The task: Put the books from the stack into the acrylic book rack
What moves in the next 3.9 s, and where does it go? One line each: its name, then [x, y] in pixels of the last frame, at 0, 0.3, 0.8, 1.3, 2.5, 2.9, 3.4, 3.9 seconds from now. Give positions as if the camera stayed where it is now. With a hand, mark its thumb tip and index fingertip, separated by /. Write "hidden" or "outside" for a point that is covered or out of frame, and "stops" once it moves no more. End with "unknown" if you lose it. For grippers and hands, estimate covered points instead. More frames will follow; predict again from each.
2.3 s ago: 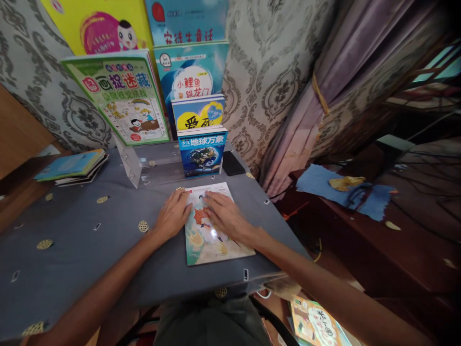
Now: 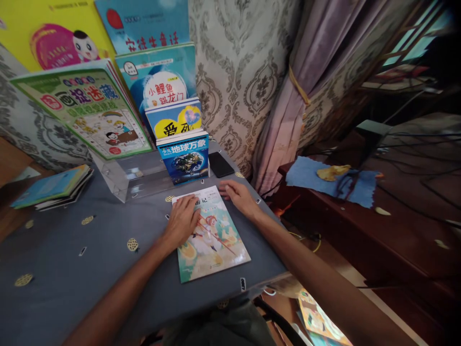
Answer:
white Journey to the West (西游记) book: [207, 231] [207, 231] [207, 230] [193, 234] [161, 237] stops
left hand: [197, 209]/[200, 199] [198, 209]/[201, 200] [198, 209]/[200, 200] [186, 220]/[188, 207] [189, 220]/[189, 221] [193, 225]/[191, 217] [191, 222]/[191, 219] [195, 230]/[192, 220]
right hand: [223, 187]/[217, 184] [225, 187]/[220, 185] [223, 188]/[219, 189] [212, 199]/[210, 198] [205, 197]/[200, 195] [206, 196]/[199, 194] [207, 192]/[201, 191] [199, 206]/[193, 207]

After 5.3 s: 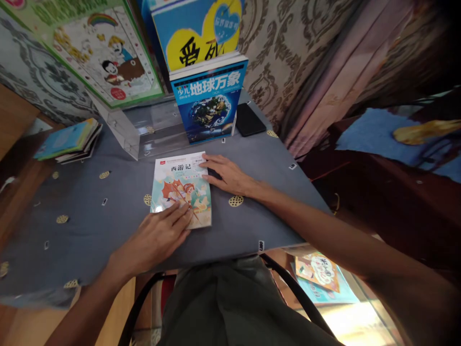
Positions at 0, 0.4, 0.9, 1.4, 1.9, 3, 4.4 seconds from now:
white Journey to the West (西游记) book: [181, 190] [183, 191] [181, 192] [182, 195] [187, 195] [211, 180] [197, 178]
left hand: [186, 228]/[194, 215] [182, 230]/[196, 219] [186, 227]/[192, 220] [159, 187]/[158, 174] [162, 173]/[163, 174] unknown
right hand: [203, 177]/[197, 166] [204, 178]/[198, 167] [200, 230]/[194, 196] [199, 201]/[195, 180] [195, 188]/[194, 170] [255, 148]/[233, 140] [229, 172]/[215, 166]

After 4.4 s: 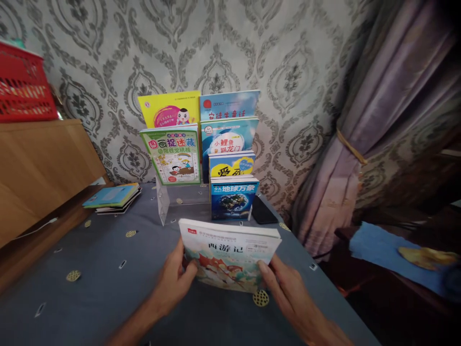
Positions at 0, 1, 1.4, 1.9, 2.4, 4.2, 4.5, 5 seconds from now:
white Journey to the West (西游记) book: [227, 259] [182, 190] [169, 141] [174, 142] [176, 147] [175, 149] [175, 149] [176, 158]
left hand: [198, 261]/[200, 241] [158, 197]/[159, 182] [147, 154]/[144, 142] [154, 154]/[151, 141] [154, 158]/[154, 145] unknown
right hand: [257, 261]/[243, 252] [205, 187]/[205, 190] [191, 139]/[194, 144] [194, 140]/[196, 143] [193, 144]/[194, 148] [193, 145]/[198, 151] [193, 144]/[196, 147] [195, 144]/[196, 137]

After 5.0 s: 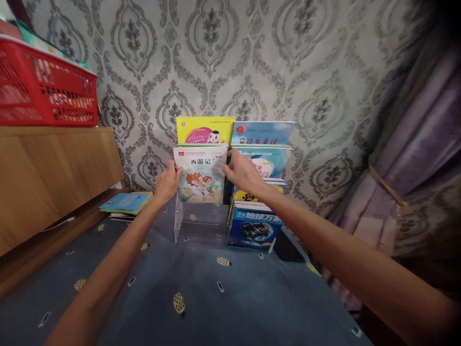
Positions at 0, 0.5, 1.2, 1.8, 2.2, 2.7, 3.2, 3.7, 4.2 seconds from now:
left hand: [180, 169]/[176, 168] [182, 170]/[179, 168] [181, 170]/[180, 172] [180, 172]/[180, 177] [181, 174]/[182, 178] [181, 176]/[182, 179] [172, 172]/[176, 166] [183, 170]/[185, 164] [181, 171]/[187, 168]
right hand: [224, 166]/[224, 158] [225, 167]/[225, 149] [217, 188]/[223, 169] [207, 199]/[219, 183] [208, 202]/[217, 185] [212, 214]/[219, 194] [218, 257]/[211, 237] [223, 166]/[217, 151] [215, 154]/[216, 145]

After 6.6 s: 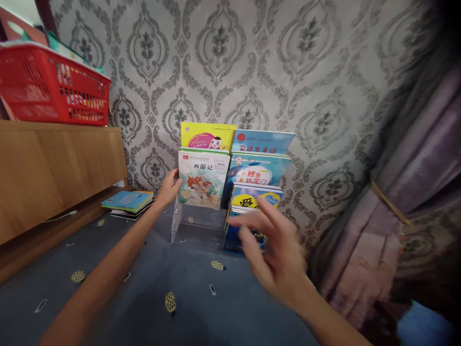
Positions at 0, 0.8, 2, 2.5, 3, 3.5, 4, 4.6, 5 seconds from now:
light blue book with a girl on the cover: [128, 201] [128, 201] [128, 201] [128, 199] [128, 201] [126, 208] [123, 237] [154, 301] [200, 320]
left hand: [180, 179]/[182, 169] [180, 178]/[182, 170] [174, 189]/[176, 177] [141, 210]/[136, 202] [140, 213]/[135, 208] [135, 221]/[132, 219] [123, 258]/[128, 250] [191, 333]/[188, 321] outside

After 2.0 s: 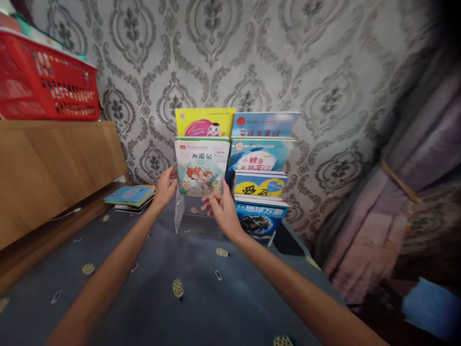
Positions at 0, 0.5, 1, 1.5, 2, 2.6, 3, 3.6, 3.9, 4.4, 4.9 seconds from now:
light blue book with a girl on the cover: [130, 194] [130, 194] [131, 196] [130, 203] [129, 233] [164, 294] [213, 311] [224, 324] [223, 325] [225, 329] [223, 332]
left hand: [175, 182]/[177, 169] [144, 204]/[139, 197] [144, 208]/[138, 203] [140, 215]/[137, 213] [131, 251]/[135, 243] [200, 318]/[197, 307] outside [214, 295]/[221, 285] [199, 276]/[206, 268] [206, 290]/[207, 282] outside/[232, 327]
right hand: [209, 197]/[218, 179] [210, 265]/[201, 257] [210, 264]/[202, 263] [210, 266]/[201, 263] [210, 267]/[201, 265] [215, 265]/[205, 260] [204, 299]/[192, 283] [234, 280]/[223, 268] [237, 278]/[225, 268] [237, 280]/[226, 272] [234, 281]/[228, 281]

